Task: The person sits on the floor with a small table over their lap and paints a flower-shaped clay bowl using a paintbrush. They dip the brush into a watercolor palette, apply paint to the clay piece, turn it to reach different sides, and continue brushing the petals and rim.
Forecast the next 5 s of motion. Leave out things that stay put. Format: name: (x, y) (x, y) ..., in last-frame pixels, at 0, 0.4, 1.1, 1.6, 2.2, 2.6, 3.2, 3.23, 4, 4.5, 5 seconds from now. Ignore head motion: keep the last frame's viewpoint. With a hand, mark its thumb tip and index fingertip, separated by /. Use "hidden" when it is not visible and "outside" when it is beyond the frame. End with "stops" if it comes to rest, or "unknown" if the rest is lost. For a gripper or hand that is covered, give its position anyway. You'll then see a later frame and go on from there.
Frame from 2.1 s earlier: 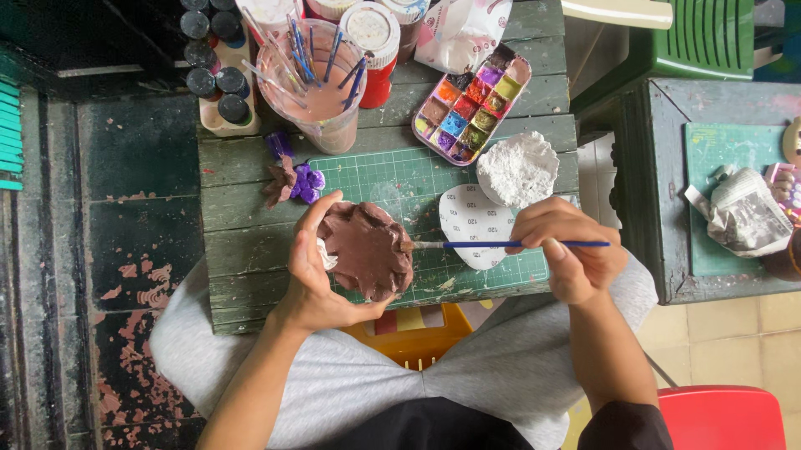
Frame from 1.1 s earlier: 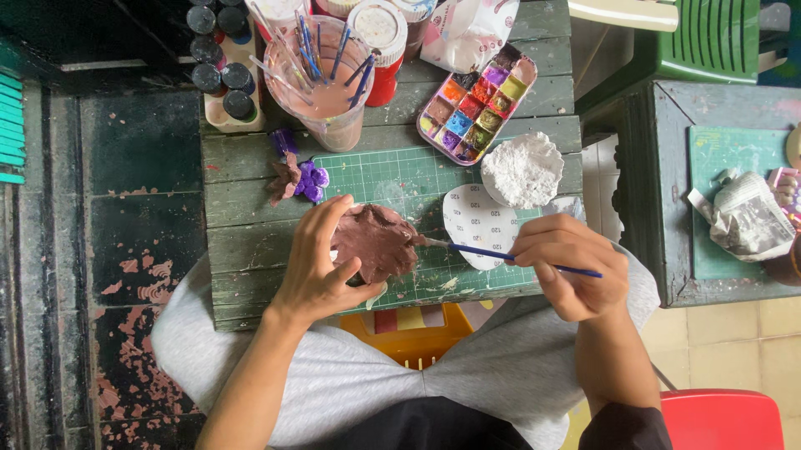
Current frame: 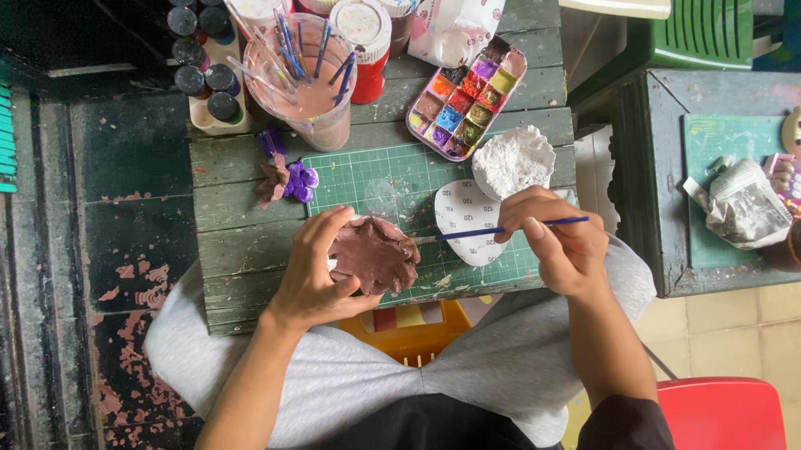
flower-shaped clay bowl: (374, 255) (370, 255) (353, 239) (350, 263) (344, 271) (350, 272) (363, 262) (364, 261) (359, 244) (346, 235) (341, 233)
blue-handled paintbrush: (498, 230) (496, 218) (485, 245) (477, 247) (475, 256) (476, 265) (502, 160) (497, 147) (495, 23) (476, 98) (453, 119)
small white tissue wad: (332, 264) (327, 262) (313, 247) hidden hidden hidden hidden hidden (335, 254) (332, 250) (330, 247)
left hand: (385, 287)/(355, 280) (381, 284)/(348, 280) (385, 282)/(289, 217) (332, 324)/(308, 178) (304, 324)/(340, 188) (310, 334)/(329, 186) (328, 314)/(345, 180) (328, 313)/(347, 181) (353, 308)/(302, 174) (306, 278)/(328, 172) (291, 272)/(331, 172)
right hand: (534, 220)/(523, 219) (530, 205)/(515, 209) (524, 245)/(513, 241) (525, 248)/(509, 241) (525, 248)/(507, 245) (522, 253)/(504, 250) (557, 163)/(536, 157) (546, 150)/(527, 145) outside/(530, 13) (491, 93)/(489, 92) (453, 119)/(460, 111)

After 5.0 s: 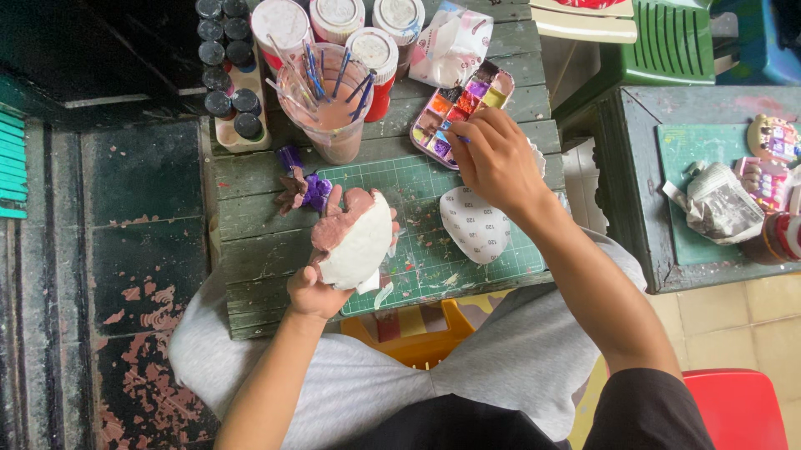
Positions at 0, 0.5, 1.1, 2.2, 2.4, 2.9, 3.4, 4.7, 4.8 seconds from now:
flower-shaped clay bowl: (353, 240) (376, 242) (362, 229) (366, 238) (366, 241) (355, 234) (348, 241) (343, 237) (340, 238)
blue-handled paintbrush: (452, 134) (489, 118) (496, 243) (477, 247) (466, 248) (433, 293) (466, 225) (435, 293) (446, 275)
left hand: (311, 275)/(340, 186) (402, 288)/(342, 195) (363, 275)/(302, 181) (351, 284)/(319, 182) (351, 286)/(322, 182) (334, 276)/(319, 182) (313, 281)/(335, 184) (303, 279)/(330, 183) (301, 278)/(331, 182)
right hand: (452, 134)/(458, 126) (505, 118)/(505, 115) (543, 244)/(531, 240) (508, 249)/(501, 246) (497, 254)/(492, 249) (451, 316)/(451, 304) (493, 236)/(487, 232) (458, 305)/(450, 296) (457, 305)/(452, 299)

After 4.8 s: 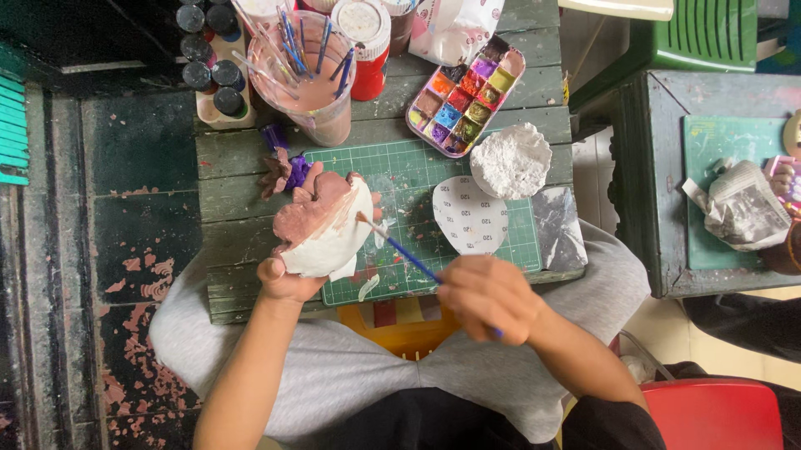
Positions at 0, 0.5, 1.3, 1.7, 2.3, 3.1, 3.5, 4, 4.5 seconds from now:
flower-shaped clay bowl: (324, 226) (341, 233) (369, 219) stops
blue-handled paintbrush: (429, 274) (504, 223) (434, 201) (423, 217) stops
small white tissue wad: hidden hidden (325, 224) (299, 214) (338, 279) (406, 317) (404, 304) (385, 315) (399, 308)
left hand: (280, 266)/(323, 164) (335, 289)/(297, 161) (360, 239)/(322, 185) (311, 214)/(298, 196) (336, 285)/(336, 273) (433, 324)/(417, 320) (432, 305)/(426, 302) (415, 305)/(404, 300) (436, 295)/(429, 277)
right hand: (444, 301)/(438, 295) (543, 233)/(538, 226) (468, 203)/(467, 184) (446, 229)/(451, 216) (542, 278)/(520, 291) (522, 264)/(501, 275) (530, 247)/(507, 265) (512, 258)/(526, 280) (522, 258)/(522, 290)

